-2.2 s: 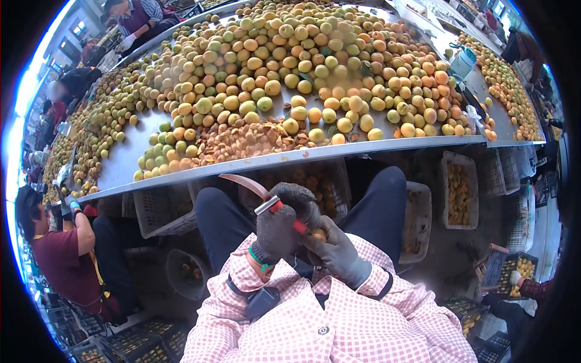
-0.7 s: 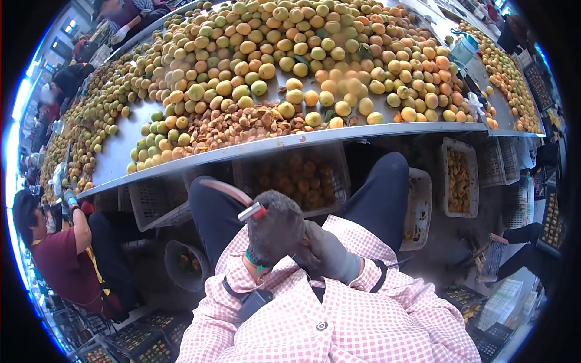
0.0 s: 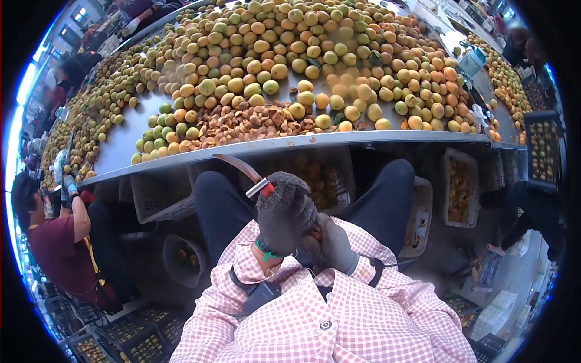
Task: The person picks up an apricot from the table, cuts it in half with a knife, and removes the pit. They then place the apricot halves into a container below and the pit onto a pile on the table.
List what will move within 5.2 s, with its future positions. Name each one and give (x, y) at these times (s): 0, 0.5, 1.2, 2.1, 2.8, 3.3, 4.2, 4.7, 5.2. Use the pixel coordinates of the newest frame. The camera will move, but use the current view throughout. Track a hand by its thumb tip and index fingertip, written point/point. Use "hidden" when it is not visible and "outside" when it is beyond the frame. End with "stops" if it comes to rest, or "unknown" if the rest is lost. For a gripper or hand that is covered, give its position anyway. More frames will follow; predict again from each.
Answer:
red-handled curved knife: (261, 186) (231, 168) (213, 177) (230, 176) (234, 173) (237, 180) (239, 179) (241, 176) (285, 198)
yellow-orange apricot half: (313, 233) (320, 203) hidden hidden hidden hidden hidden hidden hidden
yellow-green apricot: hidden hidden hidden hidden hidden hidden (207, 100) (256, 104) (308, 169)
left hand: (283, 186)/(297, 190) (248, 161)/(257, 166) (223, 170)/(231, 176) (252, 179)/(256, 176) (247, 171)/(255, 171) (252, 181)/(259, 180) (250, 178)/(258, 179) (256, 172)/(260, 175) (292, 208)/(298, 201)
right hand: (297, 240)/(304, 221) (326, 186)/(309, 189) (277, 130)/(280, 123) (260, 50)/(259, 37) (278, 90)/(275, 81) (208, 74)/(201, 67) (208, 94)/(203, 82) (245, 100)/(247, 102) (299, 172)/(297, 164)

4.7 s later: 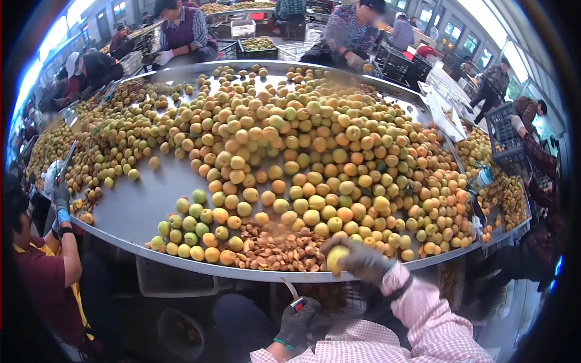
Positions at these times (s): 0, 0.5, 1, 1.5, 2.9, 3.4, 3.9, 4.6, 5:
red-handled curved knife: (298, 304) (345, 328) (357, 336) (360, 337) (367, 310) (365, 342) (362, 333) (346, 326) (363, 329)
yellow-green apricot: (338, 259) (368, 310) (378, 330) (384, 334) (399, 312) (404, 329) (402, 328) (422, 297) (399, 314)
left hand: (314, 303)/(316, 304) (351, 336)/(352, 328) (365, 348)/(359, 334) (362, 344)/(361, 331) (375, 324)/(371, 313) (372, 349)/(372, 335) (362, 337)/(364, 326) (353, 331)/(349, 324) (369, 336)/(365, 327)
right hand: (335, 259)/(321, 247) (364, 315)/(358, 304) (366, 339)/(366, 326) (372, 351)/(374, 329) (398, 313)/(396, 299) (392, 343)/(400, 320) (390, 340)/(398, 316) (422, 307)/(423, 283) (389, 327)/(395, 301)

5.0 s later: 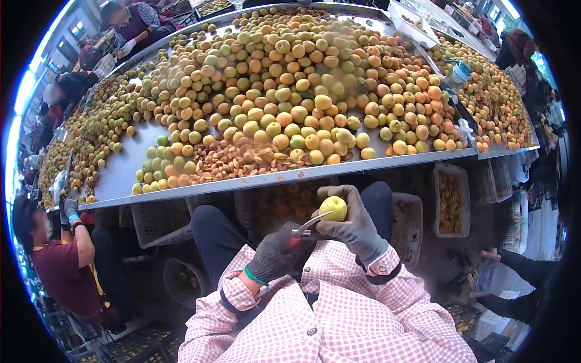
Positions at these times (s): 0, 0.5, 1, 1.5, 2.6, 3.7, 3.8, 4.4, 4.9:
red-handled curved knife: (299, 232) (302, 238) (303, 223) (302, 214) (303, 228) (306, 240) (310, 247) (292, 228) (310, 231)
yellow-green apricot: (333, 210) (332, 223) (329, 217) (328, 202) (320, 235) (313, 251) (317, 253) (314, 238) (314, 241)
left hand: (308, 243)/(302, 231) (307, 247)/(305, 232) (300, 235)/(299, 213) (305, 227)/(301, 213) (323, 251)/(307, 212) (325, 261)/(314, 217) (330, 266)/(323, 222) (312, 239)/(317, 218) (330, 256)/(318, 214)
right hand: (320, 227)/(326, 194) (313, 242)/(323, 208) (315, 230)/(321, 201) (334, 207)/(322, 187) (327, 212)/(312, 217) (313, 236)/(309, 234) (317, 238)/(312, 236) (324, 228)/(320, 227) (319, 232)/(314, 222)

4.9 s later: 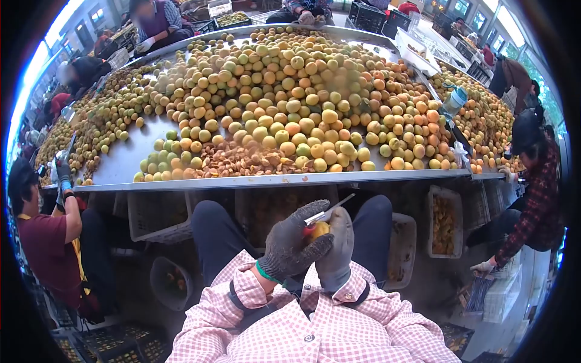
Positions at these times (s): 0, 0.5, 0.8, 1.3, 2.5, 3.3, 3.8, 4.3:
red-handled curved knife: (316, 221) (311, 234) (293, 220) (310, 226) (280, 185) (279, 153) stops
yellow-green apricot: (319, 232) (314, 242) (314, 246) (316, 241) (330, 212) (320, 193) (337, 210) (331, 225)
left hand: (334, 247)/(324, 206) (329, 259)/(320, 217) (319, 243)/(312, 222) (327, 262)/(314, 215) (298, 193)/(284, 184) (320, 205)/(322, 164) (338, 223)/(332, 196) (343, 234)/(333, 206)
right hand: (324, 224)/(319, 215) (305, 234)/(314, 224) (325, 235)/(322, 235) (311, 240)/(322, 213) (342, 190)/(324, 200) (326, 174)/(310, 185) (327, 202)/(326, 186) (331, 212)/(320, 203)

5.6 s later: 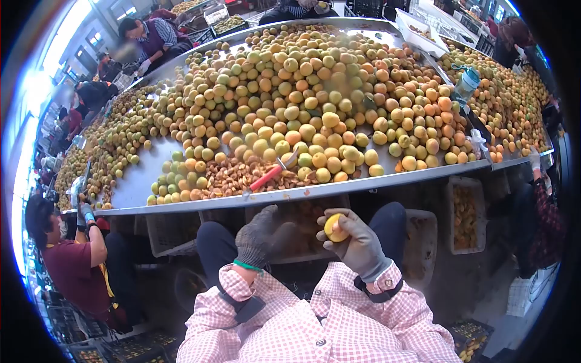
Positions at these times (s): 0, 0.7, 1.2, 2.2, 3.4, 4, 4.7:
red-handled curved knife: (280, 167) (267, 143) (277, 196) (267, 190) (255, 237) (255, 252) (258, 244)
yellow-green apricot: (337, 228) (334, 216) (330, 219) (327, 246) (313, 278) (313, 284) (316, 285)
left hand: (287, 224)/(274, 210) (268, 165)/(260, 157) (300, 210)/(293, 190) (279, 188)/(292, 173) (264, 230)/(281, 230) (284, 255)/(286, 257) (273, 240)/(283, 246)
right hand: (346, 215)/(330, 212) (333, 199)/(321, 195) (328, 199)/(314, 200) (320, 235)/(317, 231) (320, 262)/(302, 261) (308, 289)/(306, 267) (307, 289)/(309, 269)

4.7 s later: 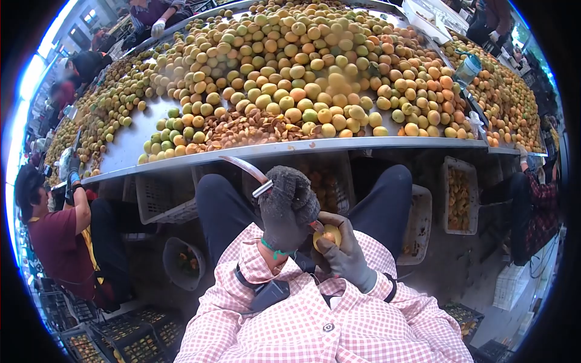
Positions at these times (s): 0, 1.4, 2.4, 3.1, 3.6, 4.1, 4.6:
red-handled curved knife: (266, 187) (295, 181) (287, 214) (291, 192) (297, 199) (295, 193) (287, 190)
yellow-green apricot: (327, 238) (331, 238) (335, 242) (328, 241) (323, 247) (321, 248) (317, 252)
left hand: (287, 177)/(296, 186) (332, 188)/(330, 176) (325, 212)/(327, 210) (324, 192)/(328, 194) (324, 201)/(327, 198) (321, 191)/(319, 192) (310, 185)/(317, 195)
right hand: (318, 241)/(319, 220) (326, 247)/(319, 219) (323, 252)/(326, 228) (317, 251)/(319, 231) (309, 258)/(301, 230) (313, 252)/(307, 233) (306, 265)/(310, 237)

